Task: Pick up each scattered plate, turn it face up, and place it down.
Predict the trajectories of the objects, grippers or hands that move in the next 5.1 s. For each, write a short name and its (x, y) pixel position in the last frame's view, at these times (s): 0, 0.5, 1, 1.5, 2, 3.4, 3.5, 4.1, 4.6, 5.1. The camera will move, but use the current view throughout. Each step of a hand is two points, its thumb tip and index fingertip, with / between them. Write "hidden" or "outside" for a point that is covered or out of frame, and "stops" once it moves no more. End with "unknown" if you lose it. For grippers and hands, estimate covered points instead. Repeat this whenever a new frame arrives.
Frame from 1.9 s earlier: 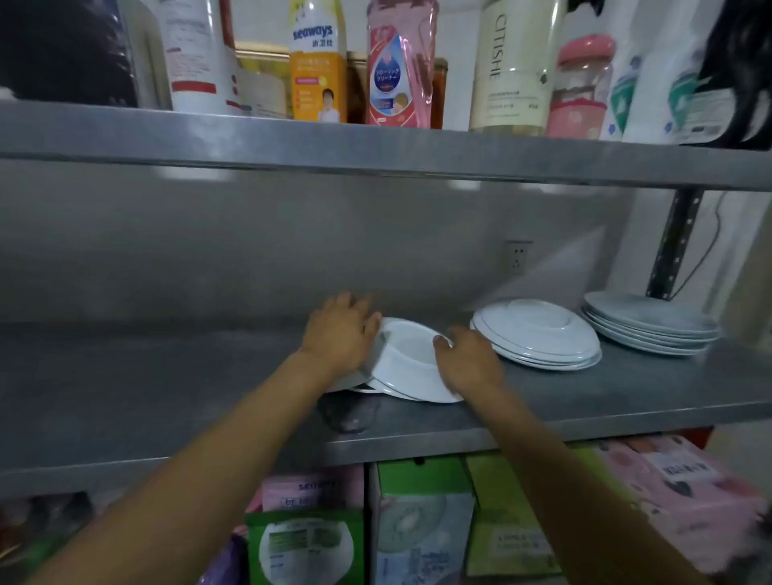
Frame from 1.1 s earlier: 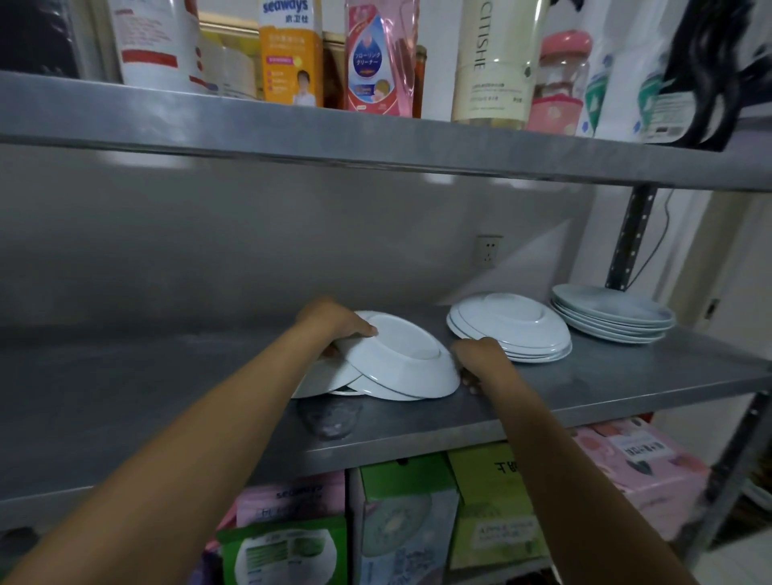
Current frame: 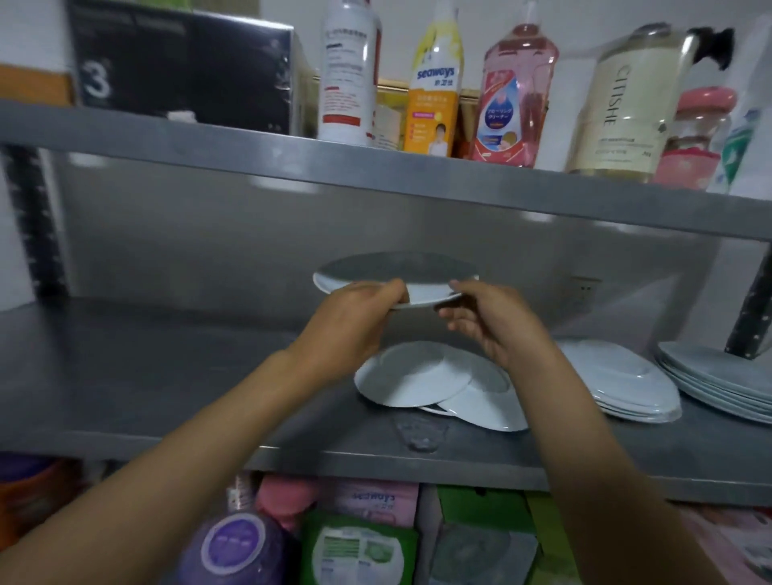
white ceramic plate: (396, 277) (271, 333) (244, 360) (209, 352) stops
white ceramic plate: (413, 374) (413, 374) (413, 374) (413, 374) (413, 374) (308, 315) (299, 328) (312, 381) (304, 384) (304, 384)
white ceramic plate: (485, 394) (485, 394) (485, 394) (485, 394) (485, 394) (485, 394) (485, 394) (485, 394) (485, 394) (457, 385)
left hand: (378, 319)/(393, 309) (210, 343)/(252, 314) (167, 352)/(197, 320) (178, 348)/(199, 322) (313, 369)/(324, 343) (256, 328)/(260, 318) (247, 341)/(253, 333) (241, 357)/(242, 316) (307, 376)/(325, 343) (452, 405)/(469, 380)
right hand: (449, 282)/(446, 291) (302, 359)/(301, 359) (264, 386)/(272, 377) (228, 358)/(248, 367) (391, 340)/(378, 350) (345, 349)/(344, 358) (341, 358)/(350, 348) (355, 398)/(365, 389) (387, 383)/(391, 399) (531, 430)/(540, 421)

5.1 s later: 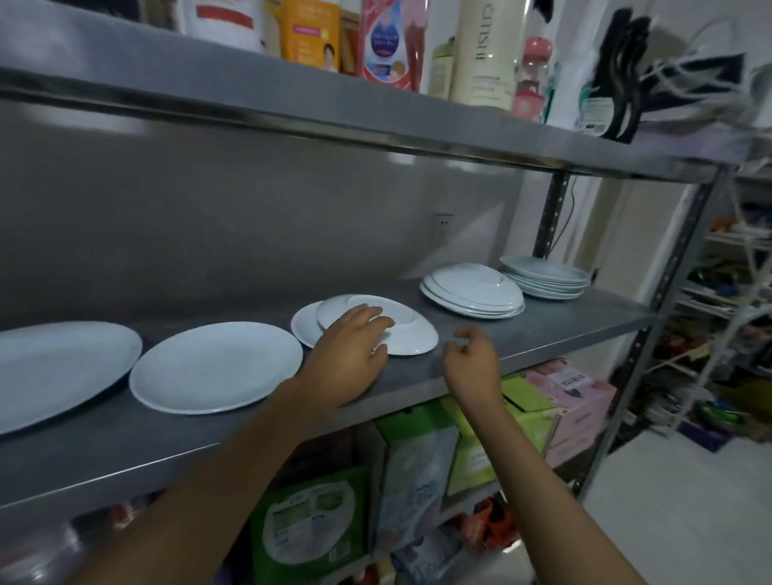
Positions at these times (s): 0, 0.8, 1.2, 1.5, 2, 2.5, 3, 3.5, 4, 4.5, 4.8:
white ceramic plate: (380, 323) (372, 312) (382, 279) (365, 251) (168, 264) outside (6, 378) outside stops
white ceramic plate: (308, 324) (308, 324) (308, 324) (308, 324) (308, 324) (308, 324) (308, 324) (308, 324) (308, 324) (350, 325) (354, 310)
left hand: (386, 341)/(393, 315) (391, 334)/(415, 301) (358, 295)/(388, 266) (307, 236)/(317, 215) (13, 279)/(30, 265) outside outside (25, 338)/(65, 326) (327, 340)/(348, 320) (358, 368)/(371, 361) (353, 370)/(372, 352)
right hand: (450, 344)/(452, 334) (467, 346)/(461, 333) (446, 334)/(437, 322) (385, 304)/(387, 312) (240, 312)/(235, 314) (55, 388)/(38, 386) (40, 396)/(57, 400) (142, 357)/(167, 327) (379, 324)/(385, 305) (417, 329)/(421, 330) (415, 321)/(411, 325)

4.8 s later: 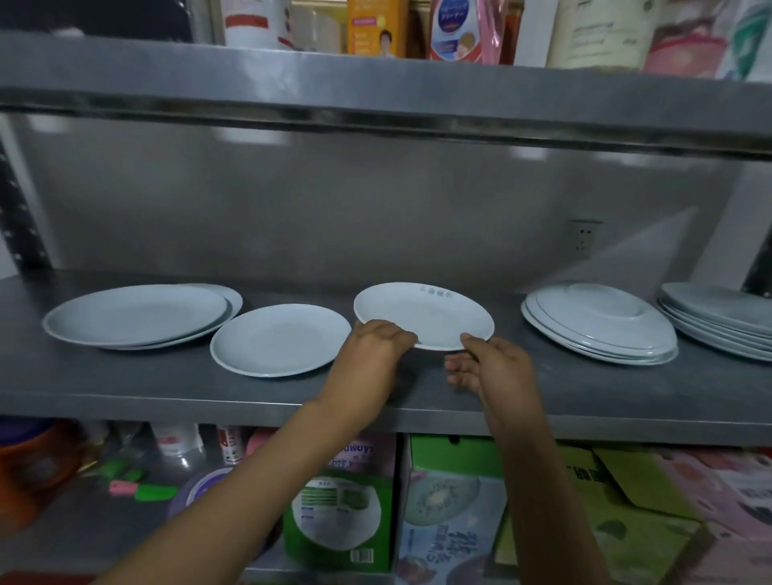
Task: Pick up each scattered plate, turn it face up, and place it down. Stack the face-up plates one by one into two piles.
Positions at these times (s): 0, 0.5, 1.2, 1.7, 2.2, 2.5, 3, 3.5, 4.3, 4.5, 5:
white ceramic plate: (423, 315) (328, 319) (308, 335) (332, 334) stops
white ceramic plate: (602, 316) (602, 316) (602, 316) (602, 316) (597, 320) (588, 321) (597, 321) (594, 269) (369, 261) (309, 277) (238, 323)
left hand: (377, 373)/(403, 360) (246, 323)/(262, 285) (308, 317)/(327, 273) (471, 330)/(488, 294) (613, 337)/(602, 289) (620, 359)/(606, 308) (606, 344)/(603, 306) (558, 286)/(574, 263) (329, 283)/(326, 265) (271, 284)/(270, 280) (199, 344)/(200, 334)
right hand: (462, 337)/(459, 341) (365, 332)/(360, 332) (363, 327)/(362, 347) (519, 334)/(519, 319) (642, 337)/(636, 324) (668, 341)/(657, 328) (694, 351)/(688, 338) (634, 363)/(629, 352) (425, 301)/(420, 287) (372, 298)/(364, 301) (341, 305)/(335, 299)

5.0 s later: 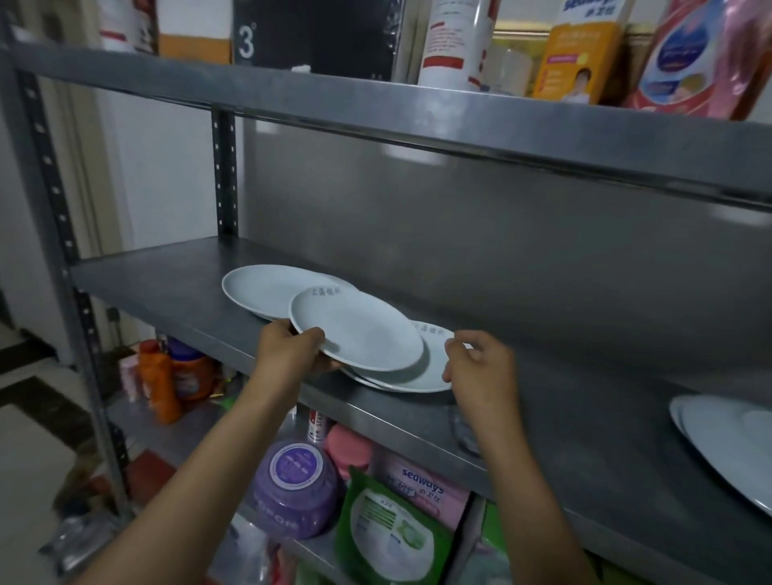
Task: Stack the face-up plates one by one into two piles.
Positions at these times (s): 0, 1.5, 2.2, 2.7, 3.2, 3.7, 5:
white ceramic plate: (356, 328) (385, 341) (373, 344) (388, 350) stops
white ceramic plate: (736, 444) (736, 444) (736, 444) (736, 444) outside outside (574, 290)
left hand: (320, 337)/(324, 328) (353, 344)/(334, 354) (350, 332)/(335, 323) (679, 451)/(694, 417) outside outside (504, 293)/(507, 278)
right hand: (453, 340)/(449, 332) (589, 419)/(579, 401) (537, 402)/(532, 388) (757, 493)/(749, 457) outside outside (586, 360)/(594, 364)

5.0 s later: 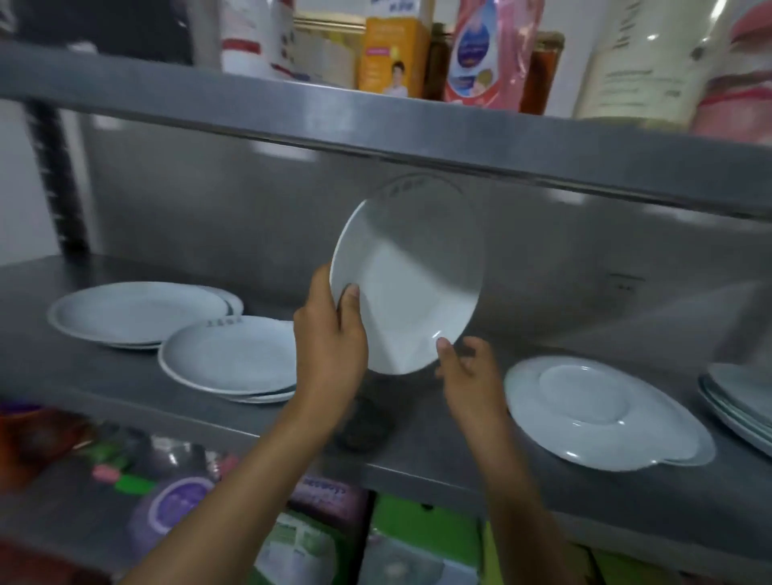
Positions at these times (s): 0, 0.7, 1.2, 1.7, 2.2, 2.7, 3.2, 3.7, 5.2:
white ceramic plate: (408, 274) (232, 250) (202, 298) (196, 308) (186, 295) stops
white ceramic plate: (591, 410) (591, 410) (591, 410) (591, 410) (591, 410) (591, 410) (579, 405) (556, 398) (307, 328)
left hand: (349, 285)/(351, 269) (42, 272)/(54, 253) (55, 297)/(62, 283) (92, 291)/(91, 273) (211, 291)/(217, 267) (488, 431)/(491, 380) (634, 486)/(589, 405) (590, 452)/(567, 397) (193, 345)/(167, 311)
right hand: (442, 338)/(453, 340) (269, 271)/(263, 265) (241, 292)/(236, 292) (224, 297)/(228, 298) (292, 280)/(302, 264) (559, 430)/(568, 404) (704, 489)/(709, 462) (670, 465)/(670, 445) (353, 353)/(350, 347)

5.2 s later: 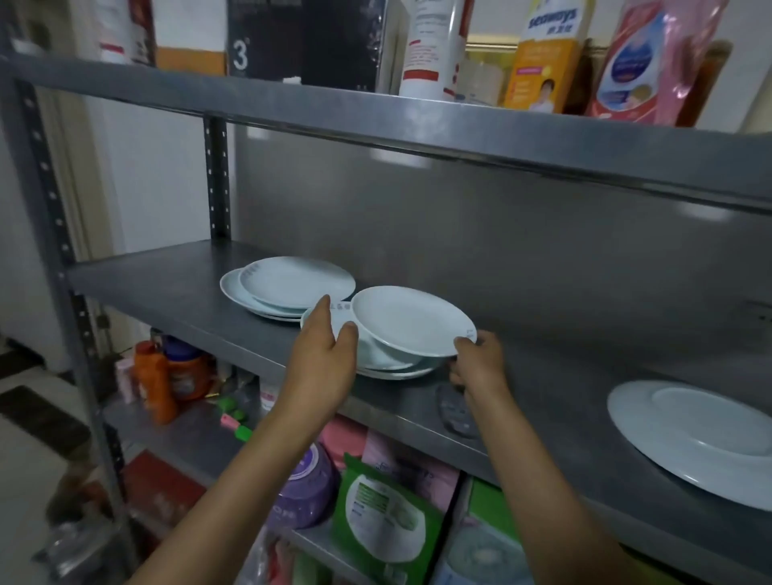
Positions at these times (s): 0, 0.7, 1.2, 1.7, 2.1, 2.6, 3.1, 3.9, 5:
white ceramic plate: (414, 321) (399, 331) stops
white ceramic plate: (700, 437) (700, 437) (700, 437) (702, 436) (684, 429) (680, 390) (535, 313) (287, 260) (264, 279)
left hand: (347, 319)/(325, 289) (402, 337)/(395, 294) (653, 443)/(653, 386) outside/(743, 425) (738, 490)/(702, 426) (621, 418)/(650, 388) (499, 326)/(503, 312) (205, 258)/(217, 263) (232, 269)/(225, 298)
right hand: (462, 349)/(457, 342) (454, 329)/(455, 341) (762, 460)/(745, 436) outside outside outside (585, 353)/(603, 348) (345, 253)/(345, 265) (386, 280)/(375, 284)

